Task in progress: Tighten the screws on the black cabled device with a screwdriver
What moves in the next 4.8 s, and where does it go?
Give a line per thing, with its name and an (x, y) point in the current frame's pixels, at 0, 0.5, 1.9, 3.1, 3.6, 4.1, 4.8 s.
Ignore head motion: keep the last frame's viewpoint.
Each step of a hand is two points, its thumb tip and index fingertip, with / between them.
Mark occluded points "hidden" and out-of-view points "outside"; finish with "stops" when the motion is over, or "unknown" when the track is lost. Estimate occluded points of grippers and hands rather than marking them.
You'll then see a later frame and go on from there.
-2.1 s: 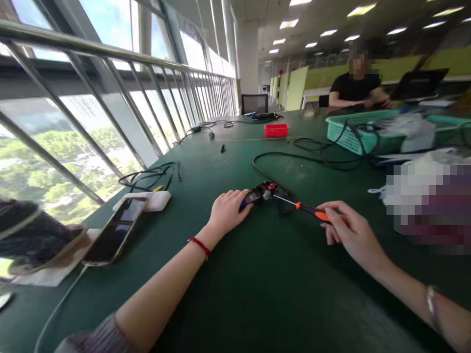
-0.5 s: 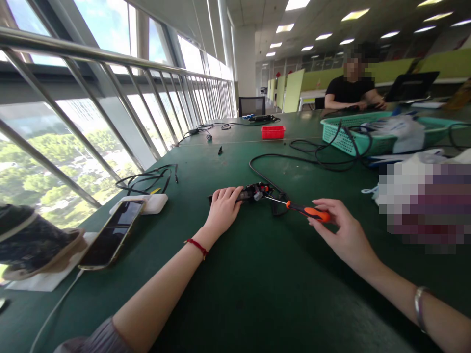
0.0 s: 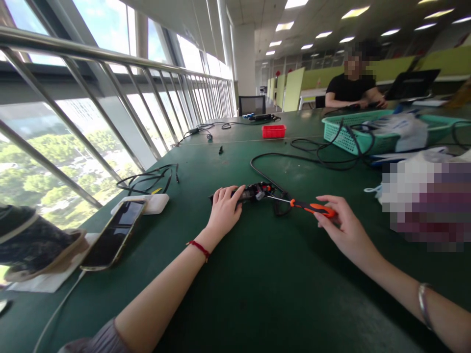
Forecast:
right hand: (316, 213)/(316, 201) (320, 215)/(311, 198) (317, 218)/(318, 210) (316, 220)/(316, 208) (314, 220)/(302, 211) (314, 219)/(312, 217) (310, 220)/(321, 234)

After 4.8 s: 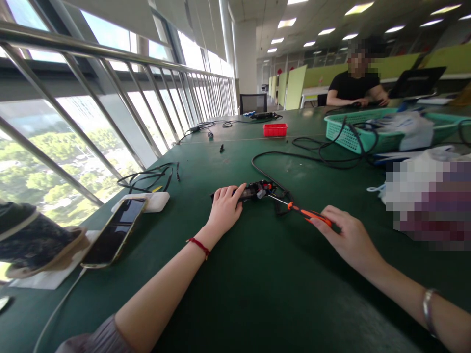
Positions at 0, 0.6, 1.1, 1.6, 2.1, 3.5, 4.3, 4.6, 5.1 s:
right hand: (312, 219)/(323, 233) (322, 212)/(325, 230) (318, 215)/(327, 240) (318, 213)/(325, 230) (318, 217)/(325, 231) (317, 219)/(325, 227) (322, 214)/(322, 215) (321, 213)/(327, 225) (316, 218)/(323, 219)

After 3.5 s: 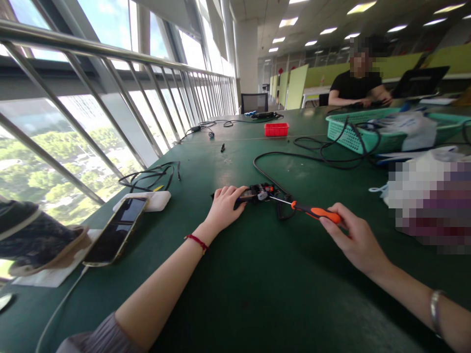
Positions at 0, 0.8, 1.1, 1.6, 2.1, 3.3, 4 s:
right hand: (319, 219)/(327, 227) (324, 214)/(324, 215) (323, 213)/(329, 225) (318, 218)/(325, 219) (313, 227)/(321, 225) (322, 214)/(329, 236) (315, 223)/(324, 222)

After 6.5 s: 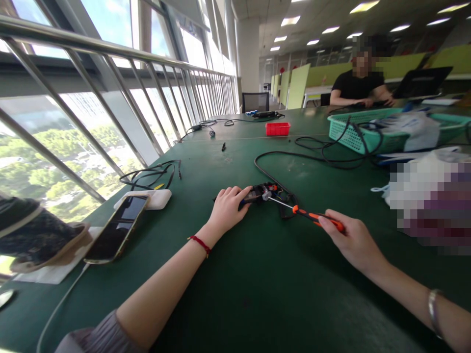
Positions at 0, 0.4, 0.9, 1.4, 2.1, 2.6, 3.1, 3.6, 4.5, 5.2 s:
right hand: (317, 219)/(327, 235) (318, 219)/(328, 235) (320, 218)/(330, 235) (320, 218)/(329, 236) (318, 222)/(330, 223) (324, 219)/(328, 219) (322, 219)/(327, 224) (317, 220)/(327, 234) (313, 232)/(327, 242) (322, 224)/(328, 230)

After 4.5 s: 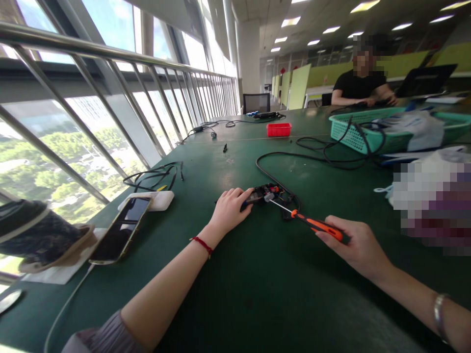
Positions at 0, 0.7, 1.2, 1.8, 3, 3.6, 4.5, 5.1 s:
orange and black screwdriver: (303, 218) (307, 215) (304, 220) (305, 221) (308, 212) stops
right hand: (315, 233)/(330, 243) (324, 226)/(331, 232) (320, 234)/(332, 244) (320, 234)/(331, 243) (324, 228)/(328, 226) (322, 223)/(325, 224) (322, 222)/(330, 237) (330, 214)/(332, 234)

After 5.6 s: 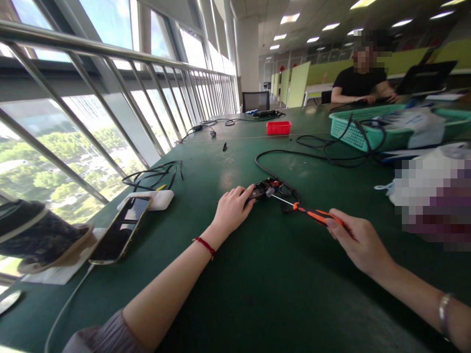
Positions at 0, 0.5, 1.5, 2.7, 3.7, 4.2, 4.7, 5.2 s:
right hand: (325, 220)/(332, 235) (321, 224)/(326, 221) (324, 219)/(327, 216) (324, 222)/(327, 218) (322, 223)/(325, 225) (321, 222)/(327, 230) (321, 222)/(326, 230) (321, 221)/(328, 235)

